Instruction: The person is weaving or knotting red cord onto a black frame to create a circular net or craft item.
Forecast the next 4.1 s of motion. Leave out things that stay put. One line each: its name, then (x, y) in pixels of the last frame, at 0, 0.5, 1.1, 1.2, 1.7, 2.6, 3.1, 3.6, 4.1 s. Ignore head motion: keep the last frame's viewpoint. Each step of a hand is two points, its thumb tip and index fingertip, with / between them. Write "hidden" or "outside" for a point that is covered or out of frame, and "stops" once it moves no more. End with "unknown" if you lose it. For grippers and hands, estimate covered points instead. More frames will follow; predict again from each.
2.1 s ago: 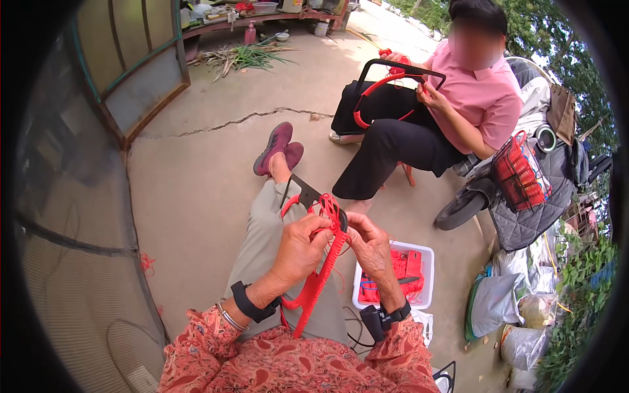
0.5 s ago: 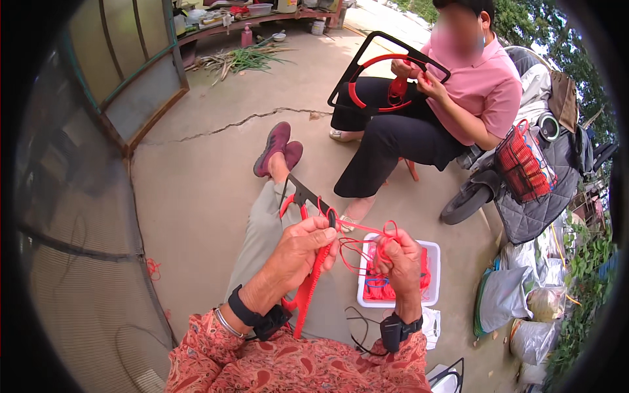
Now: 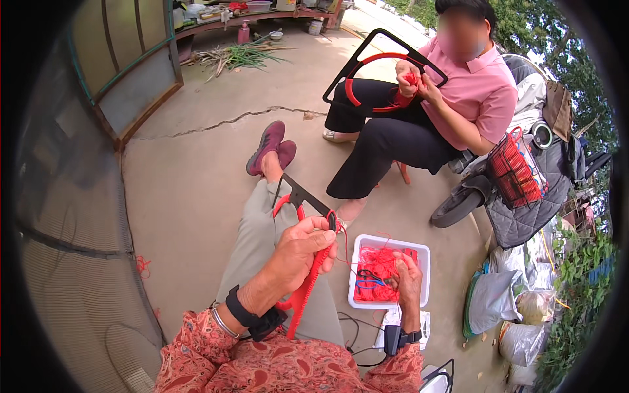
bundle of red cord: (397, 267) (386, 264) (347, 252) (351, 249) (360, 278) (339, 191) (325, 189) (311, 197) (310, 198)
left hand: (330, 231)/(332, 229) (330, 231)/(331, 230) (330, 232)/(334, 227) (331, 233)/(335, 228) (332, 228)/(337, 232) (307, 193)/(306, 182) (311, 190)/(314, 193) (297, 208)/(298, 210) (305, 211)/(304, 212)
right hand: (398, 261)/(396, 253) (393, 262)/(387, 260) (350, 238)/(341, 229) (349, 235)/(341, 231) (363, 270)/(355, 269) (342, 199)/(340, 150) (321, 198)/(329, 148) (349, 214)/(348, 196) (323, 235)/(316, 236)

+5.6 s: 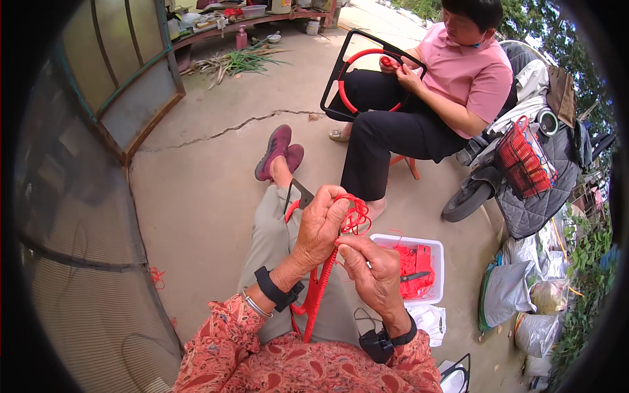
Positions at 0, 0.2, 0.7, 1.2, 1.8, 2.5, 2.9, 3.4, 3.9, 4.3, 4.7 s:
bundle of red cord: (351, 211) (342, 191) (351, 193) (430, 213) (536, 187) (335, 245) (326, 237) (323, 231) (315, 225) (416, 159) (538, 211)
left hand: (342, 198)/(345, 199) (328, 190)/(333, 189) (345, 190)/(344, 192) (333, 255)/(367, 219) (375, 252)/(385, 242) (315, 220)/(315, 218) (317, 232)/(315, 228) (318, 232)/(316, 226) (307, 217)/(307, 213) (313, 214)/(314, 211) (331, 217)/(333, 216)
right hand: (344, 250)/(342, 241) (357, 257)/(352, 250) (377, 237)/(388, 214) (443, 193)/(428, 191) (547, 173)/(539, 160) (335, 248)/(329, 239) (332, 241)/(325, 222) (327, 231)/(327, 221) (322, 234)/(325, 207) (445, 156)/(434, 150) (545, 205)/(543, 213)

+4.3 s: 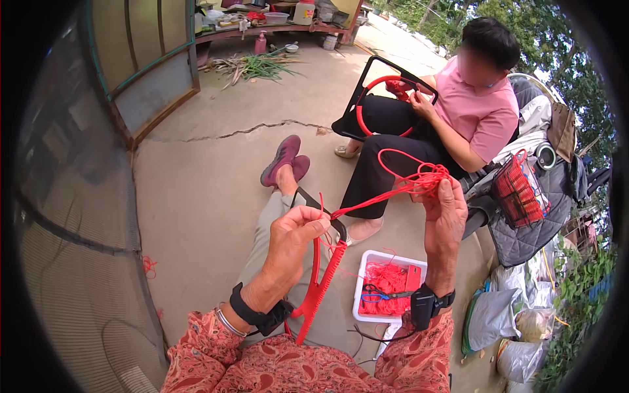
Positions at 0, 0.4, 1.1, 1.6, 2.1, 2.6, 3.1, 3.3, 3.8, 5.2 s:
black frame with red-wrapped ring: (320, 263) (324, 265) (325, 267) (333, 266) (334, 268) (334, 267) (333, 265) (332, 267) (332, 266) (320, 264)
bundle of red cord: (423, 181) (528, 238) (383, 258) (425, 280) (435, 305) (374, 262) (402, 296) (384, 282) (369, 287) (337, 223)
left hand: (325, 220)/(325, 218) (341, 225)/(342, 225) (343, 242)/(344, 239) (350, 236)/(356, 241) (356, 240)/(359, 243) (352, 239)/(355, 242) (353, 240)/(356, 246) (355, 240)/(357, 244) (356, 245)/(363, 248) (322, 222)/(323, 220)
right hand: (448, 181)/(439, 175) (536, 233)/(534, 240) (382, 243)/(381, 247) (419, 274)/(419, 275) (440, 289)/(439, 292) (367, 253)/(365, 249) (396, 286)/(395, 283) (385, 263)/(380, 256) (368, 268)/(364, 274) (371, 216)/(366, 209)

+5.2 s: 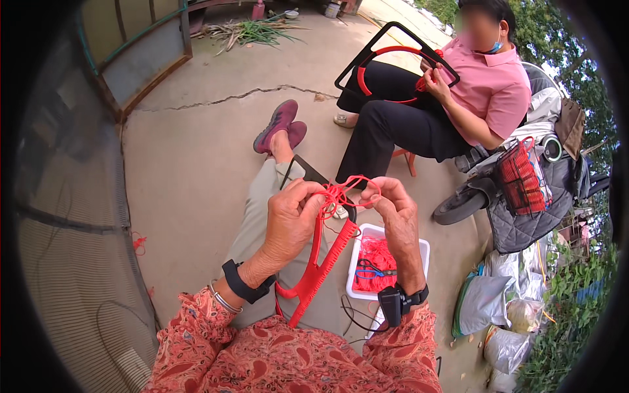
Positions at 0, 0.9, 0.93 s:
black frame with red-wrapped ring: (316, 242) (333, 244) (333, 244)
bundle of red cord: (337, 196) (471, 253) (481, 255)
left hand: (320, 195)/(321, 192) (357, 224)/(362, 222) (358, 224)/(361, 221)
right hand: (376, 190)/(370, 182) (482, 247)/(479, 248) (491, 251)/(488, 252)

